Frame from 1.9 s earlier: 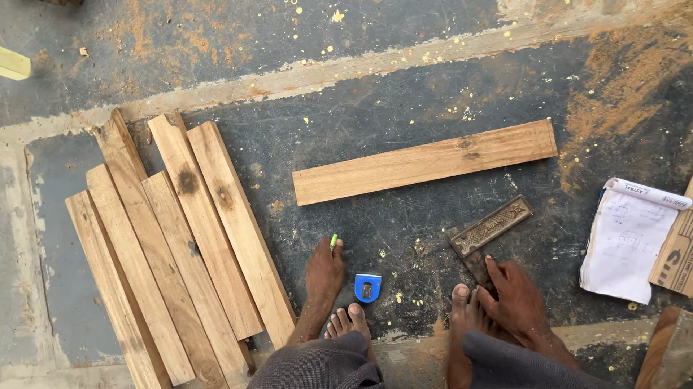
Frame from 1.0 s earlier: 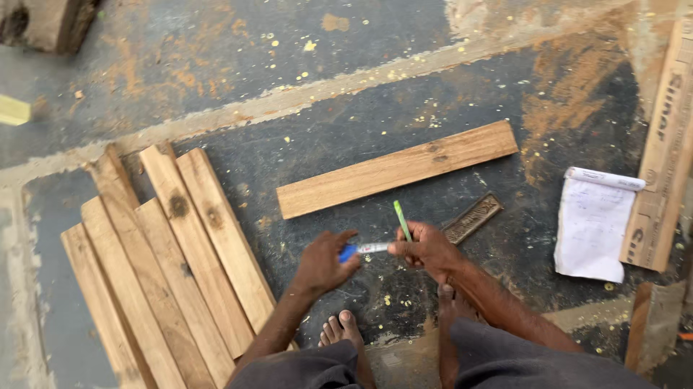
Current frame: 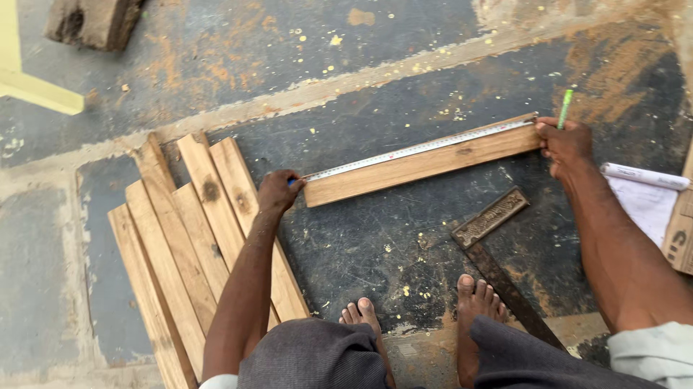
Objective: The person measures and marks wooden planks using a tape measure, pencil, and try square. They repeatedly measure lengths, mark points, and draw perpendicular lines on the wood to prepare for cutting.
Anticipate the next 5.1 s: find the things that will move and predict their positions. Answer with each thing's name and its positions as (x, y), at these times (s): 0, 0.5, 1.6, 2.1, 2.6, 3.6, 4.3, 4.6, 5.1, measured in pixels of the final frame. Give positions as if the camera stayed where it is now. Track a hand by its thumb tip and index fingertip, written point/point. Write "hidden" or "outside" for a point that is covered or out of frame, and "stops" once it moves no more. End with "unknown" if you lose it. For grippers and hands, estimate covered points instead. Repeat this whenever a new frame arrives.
green pen: (564, 109) (460, 275) (445, 299) (441, 272) (402, 211) (346, 200) (341, 204) (330, 206) (332, 207)
right hand: (531, 119)/(532, 115) (455, 274)/(453, 267) (454, 301)/(450, 284) (440, 275)/(436, 265) (381, 215)/(381, 213) (343, 217)/(337, 186) (341, 218)/(328, 189) (331, 223)/(325, 190) (335, 227)/(326, 187)

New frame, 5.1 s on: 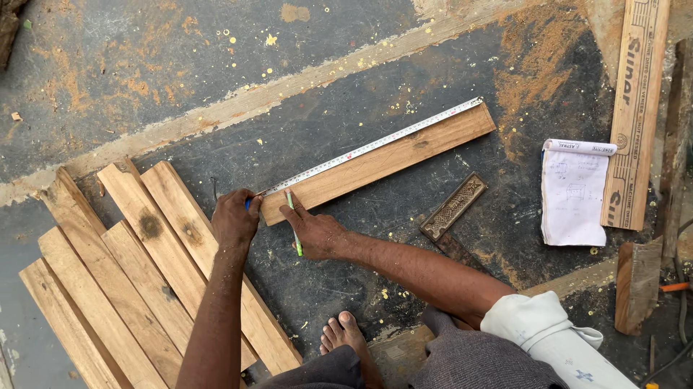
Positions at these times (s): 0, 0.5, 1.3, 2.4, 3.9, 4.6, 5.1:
green pen: (293, 223) (295, 221) (366, 293) (428, 300) (429, 298) (430, 298) (434, 292)
right hand: (300, 243)/(284, 203) (300, 240)/(284, 201) (359, 297)/(347, 283) (422, 295)/(414, 277) (425, 298)/(415, 280) (427, 296)/(419, 278) (430, 288)/(419, 271)

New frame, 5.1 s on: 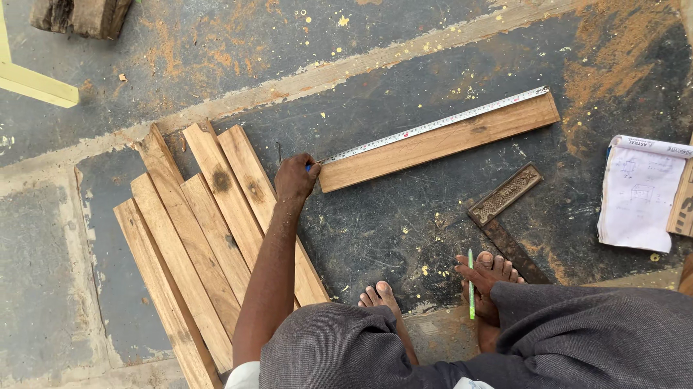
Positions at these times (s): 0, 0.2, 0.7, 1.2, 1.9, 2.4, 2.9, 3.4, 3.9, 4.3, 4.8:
blue tape measure: (309, 168) (309, 167) (309, 167) (302, 172) (296, 172) (296, 172) (310, 163) (310, 159) (313, 157) (310, 162) (286, 196)
green pen: (471, 283) (471, 283) (470, 284) (458, 289) (549, 150) (544, 152) (515, 150) (377, 153) (376, 151) (374, 158) (428, 196)
left hand: (321, 163)/(313, 164) (320, 163)/(314, 164) (320, 164)/(314, 165) (312, 172)/(306, 171) (310, 170)/(301, 171) (308, 172)/(298, 175) (318, 161)/(311, 162) (322, 156)/(314, 158) (323, 155)/(317, 156) (322, 162)/(316, 162) (299, 195)/(296, 197)
right hand: (468, 279)/(458, 261) (470, 279)/(460, 260) (469, 282)/(458, 262) (450, 284)/(444, 265) (529, 147)/(548, 131) (527, 154)/(543, 136) (505, 136)/(489, 133) (358, 157)/(356, 152) (356, 155)/(357, 151) (355, 160)/(355, 155) (413, 187)/(407, 178)

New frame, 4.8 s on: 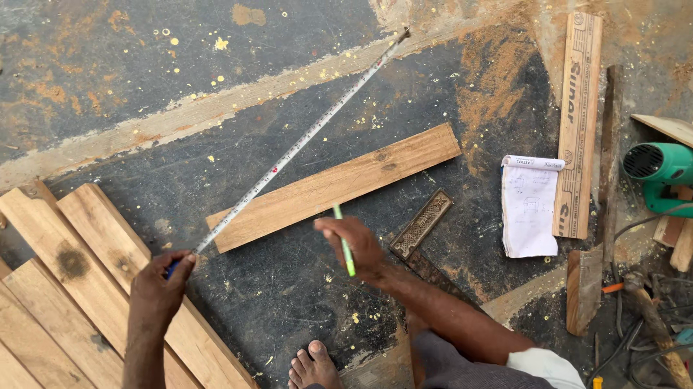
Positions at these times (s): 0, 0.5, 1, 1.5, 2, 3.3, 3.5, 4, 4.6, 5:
wooden plank with a small knot: (336, 188) (354, 182) (349, 193) (356, 147) (320, 190) (346, 175) stops
blue tape measure: (172, 267) (279, 341) (273, 342) (267, 344) stops
green pen: (344, 241) (369, 170) (363, 191) (364, 202) (438, 262) (455, 149) (431, 139) (423, 112) (418, 200) (443, 255)
metal try square: (419, 226) (419, 226) (419, 226) (419, 226) (418, 218) (373, 128) (374, 129) (372, 130) (381, 150) (390, 233)
left hand: (192, 259)/(190, 260) (298, 326)/(298, 327) (288, 314)/(277, 309) (297, 232)/(267, 185) (287, 240)/(273, 190) (381, 144)/(378, 123) (381, 144)/(379, 124) (382, 143)/(379, 124) (381, 169)/(367, 141) (240, 275)/(225, 255)
right hand: (327, 234)/(319, 222) (366, 181)/(358, 165) (353, 199)/(344, 177) (345, 196)/(345, 192) (418, 274)/(429, 247) (444, 140)/(435, 132) (418, 139)/(413, 129) (416, 124)/(411, 126) (414, 210)/(425, 186) (432, 260)/(440, 235)

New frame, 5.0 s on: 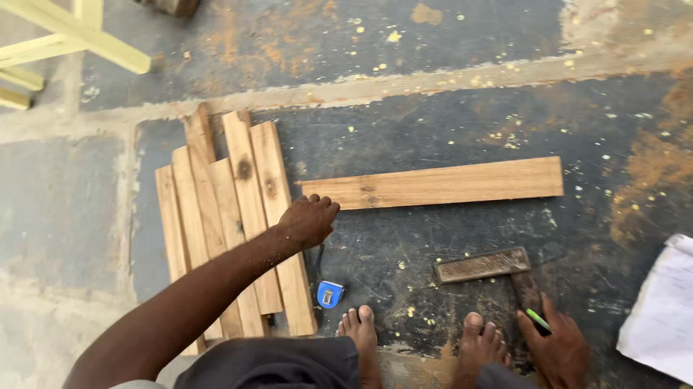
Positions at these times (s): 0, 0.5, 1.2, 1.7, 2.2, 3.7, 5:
blue tape measure: (329, 294) (337, 289) (398, 243) (321, 211) (359, 206) (348, 200) (341, 193)
green pen: (538, 320) (453, 206) (437, 215) (562, 174) (492, 175) (500, 168) (543, 156)
left hand: (333, 235)/(330, 214) (343, 288)/(342, 293) (410, 256)/(412, 198) (328, 209)/(324, 205) (359, 204)/(353, 199) (356, 191)/(350, 186) (356, 193)/(355, 191)
right hand: (521, 318)/(544, 297) (454, 225)/(464, 174) (423, 237)/(426, 228) (542, 184)/(558, 174) (498, 186)/(504, 175) (493, 176)/(506, 169) (524, 168)/(538, 165)

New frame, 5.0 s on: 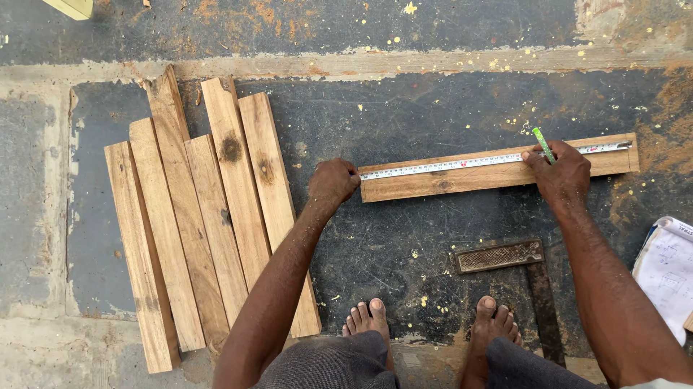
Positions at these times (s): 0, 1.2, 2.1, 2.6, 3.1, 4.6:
blue tape measure: (351, 177) (341, 184) (345, 181) (343, 182) stops
green pen: (544, 145) (412, 199) (397, 220) (380, 214) (379, 216) (549, 193)
right hand: (525, 156)/(537, 154) (390, 198)/(391, 194) (381, 223)/(388, 196) (369, 225)/(377, 193) (370, 225)/(377, 194) (531, 188)/(546, 168)

